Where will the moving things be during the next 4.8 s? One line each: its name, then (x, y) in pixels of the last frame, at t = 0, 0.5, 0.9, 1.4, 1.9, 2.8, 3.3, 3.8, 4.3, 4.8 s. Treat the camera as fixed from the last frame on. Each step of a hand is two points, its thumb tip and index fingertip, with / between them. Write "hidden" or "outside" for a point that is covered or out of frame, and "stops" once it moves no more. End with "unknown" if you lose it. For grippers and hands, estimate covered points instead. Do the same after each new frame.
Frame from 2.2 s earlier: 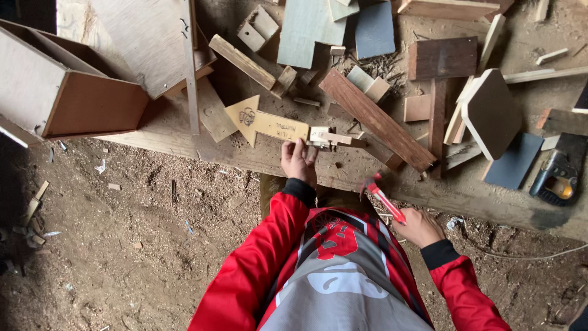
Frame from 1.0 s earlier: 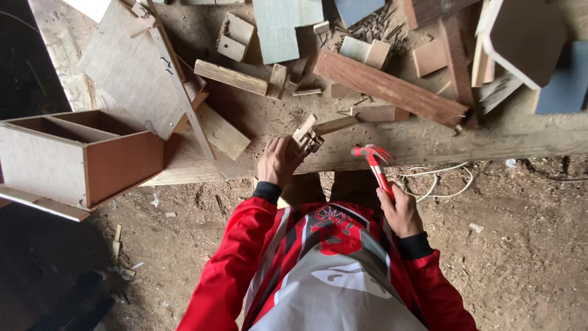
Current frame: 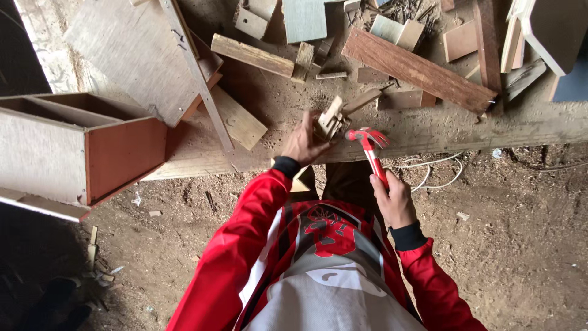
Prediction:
red claw hammer: (372, 156) (389, 160) (384, 167) (418, 181) (403, 177) (405, 184) (420, 186) outside outside outside
wooden arrow sign with post: (325, 127) (327, 125) (334, 129) (330, 138) (337, 135) (346, 153) (323, 145) (325, 176) (317, 198) (320, 191)
left hand: (329, 142)/(317, 116) (332, 120)/(320, 98) (336, 127)/(323, 106) (331, 121)/(317, 128) (333, 124)/(318, 127) (333, 125)/(331, 125) (307, 109)/(318, 88) (327, 108)/(347, 143) (312, 140)/(315, 156) (311, 120)/(353, 156)
right hand: (372, 176)/(377, 184) (387, 178)/(388, 184) (385, 189)/(390, 193) (407, 202)/(403, 194) (400, 205)/(401, 200) (394, 206)/(400, 207) (412, 197)/(413, 189) (551, 197)/(523, 177) (526, 183)/(525, 185) (502, 169)/(500, 182)

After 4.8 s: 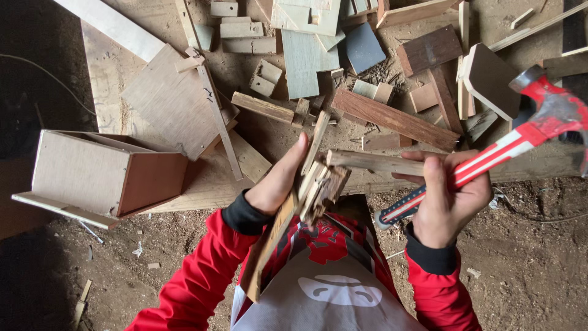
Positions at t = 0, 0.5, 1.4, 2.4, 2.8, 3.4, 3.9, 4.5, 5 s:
red claw hammer: (505, 149) (474, 173) (500, 195) (421, 174) (383, 180) (397, 162) (373, 174) (382, 180) (392, 183)
wooden arrow sign with post: (311, 188) (316, 168) (314, 168) (307, 132) (292, 119) (266, 91) (279, 85) (304, 131) (329, 138)
left hand: (304, 137)/(337, 165) (310, 195)/(309, 155) (314, 208)/(307, 154) (299, 151)/(270, 131) (336, 171)/(338, 161) (294, 160)/(285, 141) (293, 168)/(285, 137) (306, 183)/(291, 199) (321, 183)/(317, 190)
right hand: (437, 158)/(441, 171) (421, 171)/(426, 177) (432, 180)/(435, 194) (379, 186)/(391, 192) (344, 186)/(358, 201) (387, 178)/(389, 191) (371, 190)/(383, 194) (380, 192)/(387, 201) (388, 193)/(394, 202)

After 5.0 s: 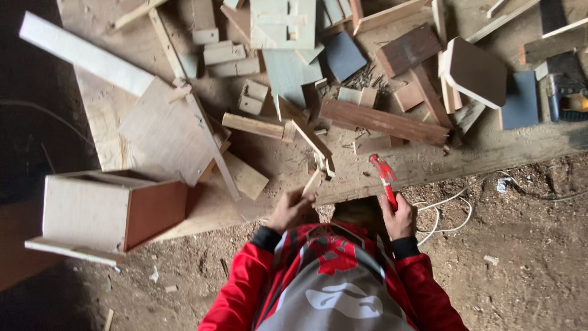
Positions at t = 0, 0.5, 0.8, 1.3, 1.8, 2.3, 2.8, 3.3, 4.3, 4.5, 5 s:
red claw hammer: (387, 185) (424, 166) (454, 143) (450, 126) (395, 201) (342, 168) (289, 135) (301, 119) (282, 154) (283, 158) (303, 137)
wooden arrow sign with post: (317, 150) (387, 105) (450, 88) (383, 97) (227, 120) (173, 109) (155, 99) (142, 87) (225, 50) (215, 40) (219, 38)
left hand: (314, 194)/(312, 202) (379, 177)/(363, 176) (423, 160)/(411, 169) (404, 144)/(392, 142) (254, 152)/(259, 168) (201, 152)/(212, 164) (187, 149)/(171, 146) (174, 143)/(180, 148) (228, 105)/(217, 107) (217, 98)/(215, 103) (223, 84)/(234, 97)
right hand: (384, 195)/(391, 203) (426, 180)/(431, 186) (459, 158)/(464, 163) (453, 138)/(460, 144) (430, 197)/(429, 186) (317, 220)/(314, 199) (304, 147)/(315, 141) (311, 137)/(323, 139) (287, 169)/(300, 174) (288, 175)/(302, 177) (310, 152)/(319, 154)

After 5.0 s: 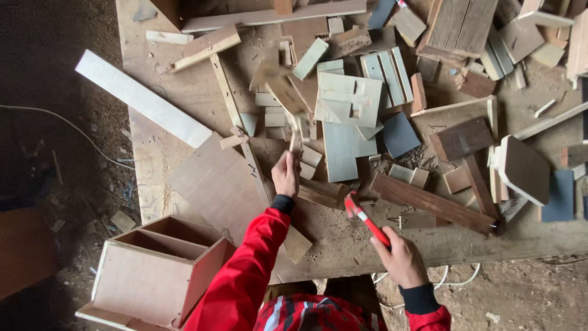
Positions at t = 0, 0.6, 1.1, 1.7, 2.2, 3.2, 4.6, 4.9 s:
red claw hammer: (365, 219) (401, 214) (422, 195) (430, 155) (432, 163) stops
wooden arrow sign with post: (294, 112) (339, 139) (327, 128) (330, 120) stops
wood block with small end piece: (321, 194) (321, 194) (321, 194) (321, 194) (321, 194) (356, 247) (349, 244) (331, 246)
left hand: (289, 154)/(295, 165) (331, 184)/(325, 193) (325, 175)/(319, 173) (340, 207)/(322, 186) (351, 217)/(342, 196) (379, 246)/(370, 232) (345, 246)/(328, 246) (329, 250)/(317, 251)
right hand: (375, 239)/(382, 240) (410, 234)/(415, 235) (435, 214)/(440, 211) (443, 170)/(448, 161) (429, 197)/(440, 178) (426, 217)/(431, 201) (390, 240)/(391, 239) (385, 215)/(387, 212)

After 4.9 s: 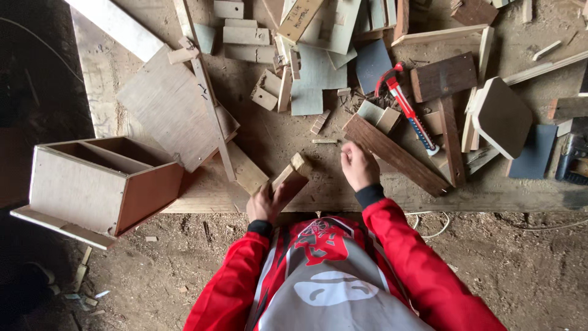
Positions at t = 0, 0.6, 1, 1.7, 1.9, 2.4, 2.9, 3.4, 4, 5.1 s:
wood block with small end piece: (288, 182) (280, 181) (270, 193) (272, 189) stops
small grooved wood strip: (320, 121) (318, 127) (322, 120) (314, 177) (322, 192) (349, 240) (328, 216) (388, 159) (405, 105) (405, 105)
left hand: (282, 185)/(271, 185) (279, 180)/(273, 171) (307, 163)/(304, 159) (305, 190)/(293, 166) (310, 198)/(314, 196) (324, 253)/(330, 262) (319, 221)/(321, 238) (349, 167)/(349, 174) (351, 187)/(351, 188) (379, 187)/(377, 166)
right hand: (343, 154)/(346, 152) (320, 123)/(330, 106) (335, 129)/(338, 126) (330, 175)/(330, 174) (330, 196)/(333, 199) (382, 236)/(360, 232) (351, 211)/(357, 229) (405, 165)/(396, 177) (407, 164)/(408, 166) (511, 167)/(512, 169)

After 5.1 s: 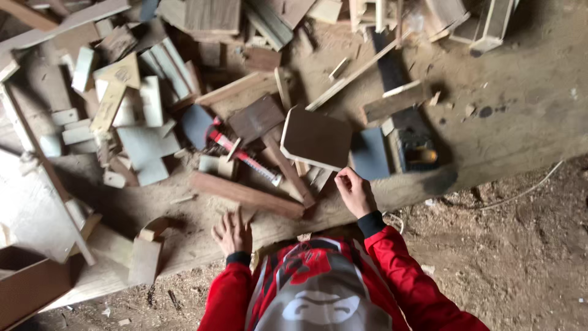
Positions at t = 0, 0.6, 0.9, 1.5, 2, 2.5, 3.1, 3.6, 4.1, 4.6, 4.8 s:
wooden board with clipped corners: (317, 138) (319, 130) (337, 115) (334, 118) (323, 129) (274, 185) (224, 229) (189, 239) (172, 242) (173, 230) (144, 218)
long reddish-brown plank: (247, 195) (247, 195) (247, 195) (241, 196) (214, 195) (161, 212) (39, 263) stops
left hand: (253, 225)/(241, 207) (255, 217)/(245, 212) (259, 207)/(259, 211) (277, 203)/(245, 203) (253, 224)/(227, 214) (214, 235)/(187, 225) (193, 243)/(197, 226) (162, 253)/(159, 242) (152, 258)/(137, 244) (143, 242)/(139, 234) (105, 235)/(97, 227)
right hand: (339, 180)/(342, 180) (344, 155)/(340, 134) (370, 129)/(369, 122) (346, 136)/(355, 121) (331, 123)/(331, 122) (272, 170)/(264, 180) (219, 220)/(219, 221) (204, 226)/(216, 204) (189, 247)/(175, 245) (182, 219)/(197, 216) (170, 211)/(177, 209)

